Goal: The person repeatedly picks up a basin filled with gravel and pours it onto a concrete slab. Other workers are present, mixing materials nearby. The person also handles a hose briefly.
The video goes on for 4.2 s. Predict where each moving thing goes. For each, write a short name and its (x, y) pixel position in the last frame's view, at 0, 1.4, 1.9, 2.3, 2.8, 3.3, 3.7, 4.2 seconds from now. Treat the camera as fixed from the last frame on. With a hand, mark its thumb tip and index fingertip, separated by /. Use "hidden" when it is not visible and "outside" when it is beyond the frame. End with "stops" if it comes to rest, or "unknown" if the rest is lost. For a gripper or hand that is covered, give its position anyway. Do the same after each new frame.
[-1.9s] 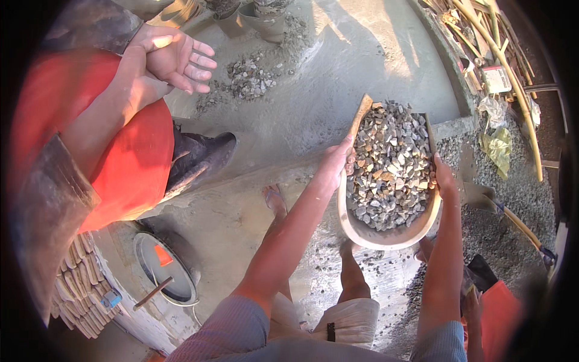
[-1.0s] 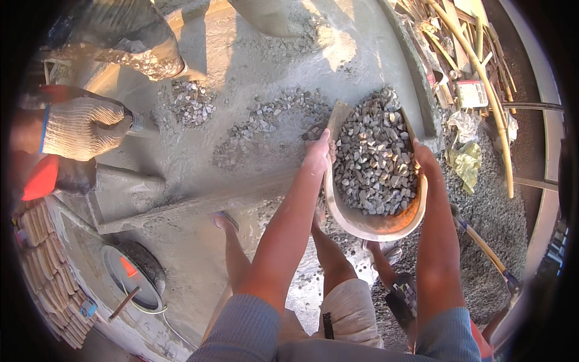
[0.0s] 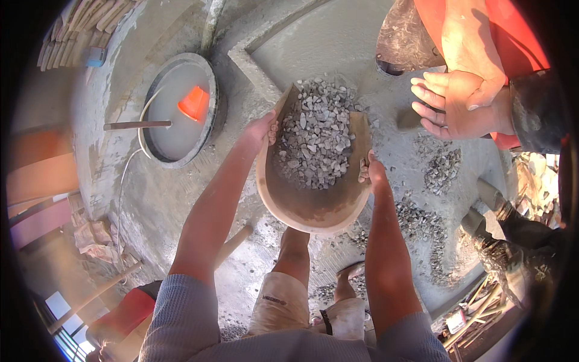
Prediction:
beige plastic scoop basin: (314, 163) (332, 282) (328, 265) (338, 275) stops
left hand: (274, 113)/(275, 124) (297, 251)/(297, 225) (326, 248)/(328, 242) (325, 250)/(327, 236) (239, 186)/(241, 182) (308, 281)/(308, 270) (290, 269)/(290, 258) (299, 268)/(301, 257)
right hand: (375, 152)/(366, 165) (368, 286)/(357, 287) (319, 288)/(316, 284) (327, 317)/(325, 313) (326, 341)/(325, 334) (318, 354)/(318, 348) (295, 345)/(295, 340) (309, 348)/(309, 342)

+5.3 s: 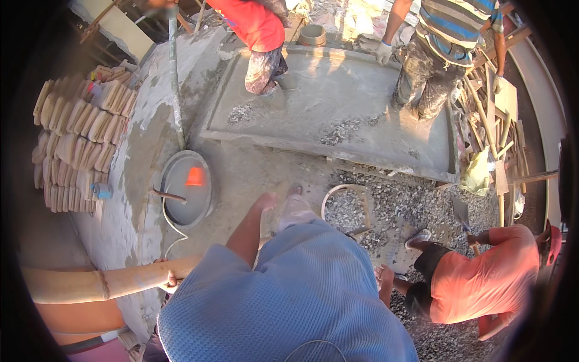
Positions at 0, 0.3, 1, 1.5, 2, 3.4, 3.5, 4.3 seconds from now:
left hand: (278, 201)/(276, 203) (278, 193)/(277, 194) (279, 187)/(279, 190) (283, 188)/(282, 189) (285, 189)/(284, 192) (361, 185)/(370, 179) (376, 191)/(388, 186) (279, 189)/(278, 187)
right hand: (383, 266)/(381, 264) (382, 267)/(380, 265) (370, 275)/(368, 272) (376, 269)/(373, 268) (370, 270)/(367, 268) (377, 264)/(374, 263) (378, 265)/(375, 264) (364, 277)/(361, 277)

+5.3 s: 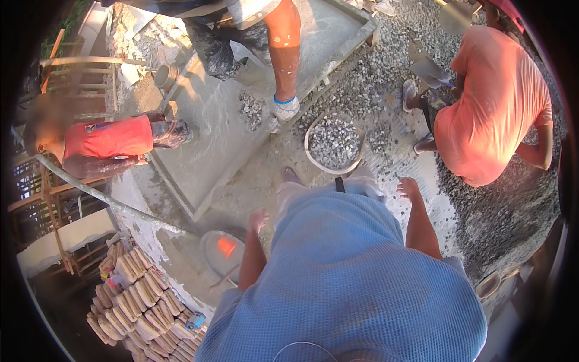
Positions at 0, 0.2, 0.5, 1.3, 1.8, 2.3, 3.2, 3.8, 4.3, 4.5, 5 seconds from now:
beige plastic scoop basin: (334, 143) (334, 143) (334, 143) (334, 143) (334, 143) (333, 141) (334, 142) (336, 150) (366, 111) (357, 66) (311, 94)
left hand: (264, 208)/(266, 208) (262, 197)/(263, 196) (260, 208)/(260, 208) (251, 173)/(254, 176) (250, 189)/(251, 193) (298, 143)/(295, 143) (297, 147)/(294, 147) (314, 130)/(309, 138) (336, 99)/(341, 110) (321, 52)/(323, 58) (278, 87)/(279, 92)
right hand: (401, 179)/(399, 180) (399, 166)/(396, 167) (389, 165)/(386, 166) (383, 162)/(382, 164) (395, 183)/(392, 184) (353, 140)/(354, 142) (384, 36)/(388, 33) (364, 153)/(363, 156) (404, 112)/(401, 123) (398, 53)/(397, 62) (337, 80)/(340, 91)

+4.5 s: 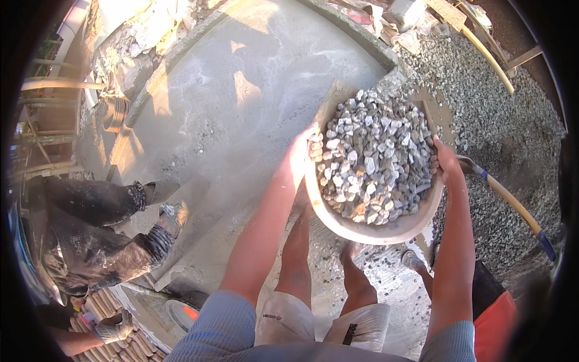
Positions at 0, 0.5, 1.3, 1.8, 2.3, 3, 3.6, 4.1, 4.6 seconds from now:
beige plastic scoop basin: (375, 165) (293, 210) (245, 158) (240, 108) (256, 210) (309, 257) (342, 284) (316, 242) (316, 242)
left hand: (315, 126)/(317, 137) (237, 183)/(238, 193) (182, 153)/(185, 159) (174, 134)/(182, 133) (180, 225)/(190, 222) (273, 264)/(274, 261) (181, 277)/(182, 281) (187, 273)/(190, 271) (212, 264)/(217, 256)
right hand: (438, 137)/(433, 154) (334, 171)/(336, 189) (263, 101)/(271, 119) (224, 45)/(224, 55) (270, 131)/(264, 141) (341, 309)/(340, 304) (342, 327)/(342, 322) (330, 329)/(328, 327) (314, 361)/(310, 358)

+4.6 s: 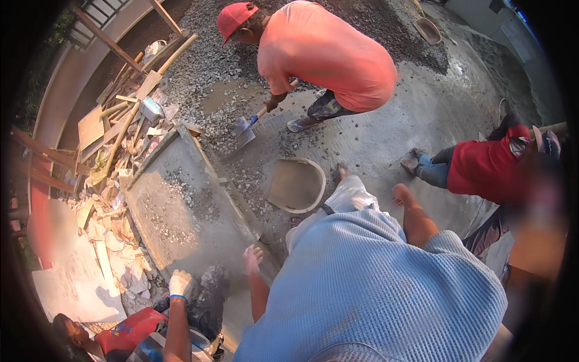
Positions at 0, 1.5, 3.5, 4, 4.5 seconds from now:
left hand: (252, 247)/(254, 246) (363, 76)/(361, 80) (498, 190)/(495, 188) (490, 214)/(488, 213) (462, 259)/(459, 259)
right hand: (391, 189)/(390, 194) (440, 117)/(438, 117) (458, 197)/(456, 198) (460, 251)/(457, 251) (417, 282)/(411, 282)

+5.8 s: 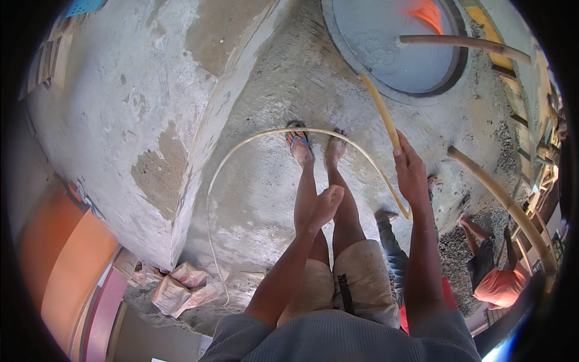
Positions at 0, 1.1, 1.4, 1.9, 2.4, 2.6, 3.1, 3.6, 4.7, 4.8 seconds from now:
pale yellow water hose: (398, 158) (359, 152) (364, 154) (362, 154) (379, 176) (387, 184) (383, 186) (391, 168) (385, 141) (385, 141)
left hand: (340, 196)/(338, 191) (289, 251)/(292, 250) (292, 247)/(295, 245) (287, 251)/(290, 249) (290, 240)/(293, 239) (290, 232)/(293, 232) (280, 225)/(283, 223) (371, 202)/(373, 202) (226, 255)/(226, 256) (217, 258)/(220, 257)
right hand: (396, 152)/(397, 135) (327, 151)/(325, 145) (331, 148)/(328, 143) (331, 150)/(328, 147) (331, 161)/(327, 156) (334, 165)/(330, 161) (336, 174)/(332, 169) (396, 117)/(388, 103) (407, 206)/(405, 203) (429, 164)/(426, 164)

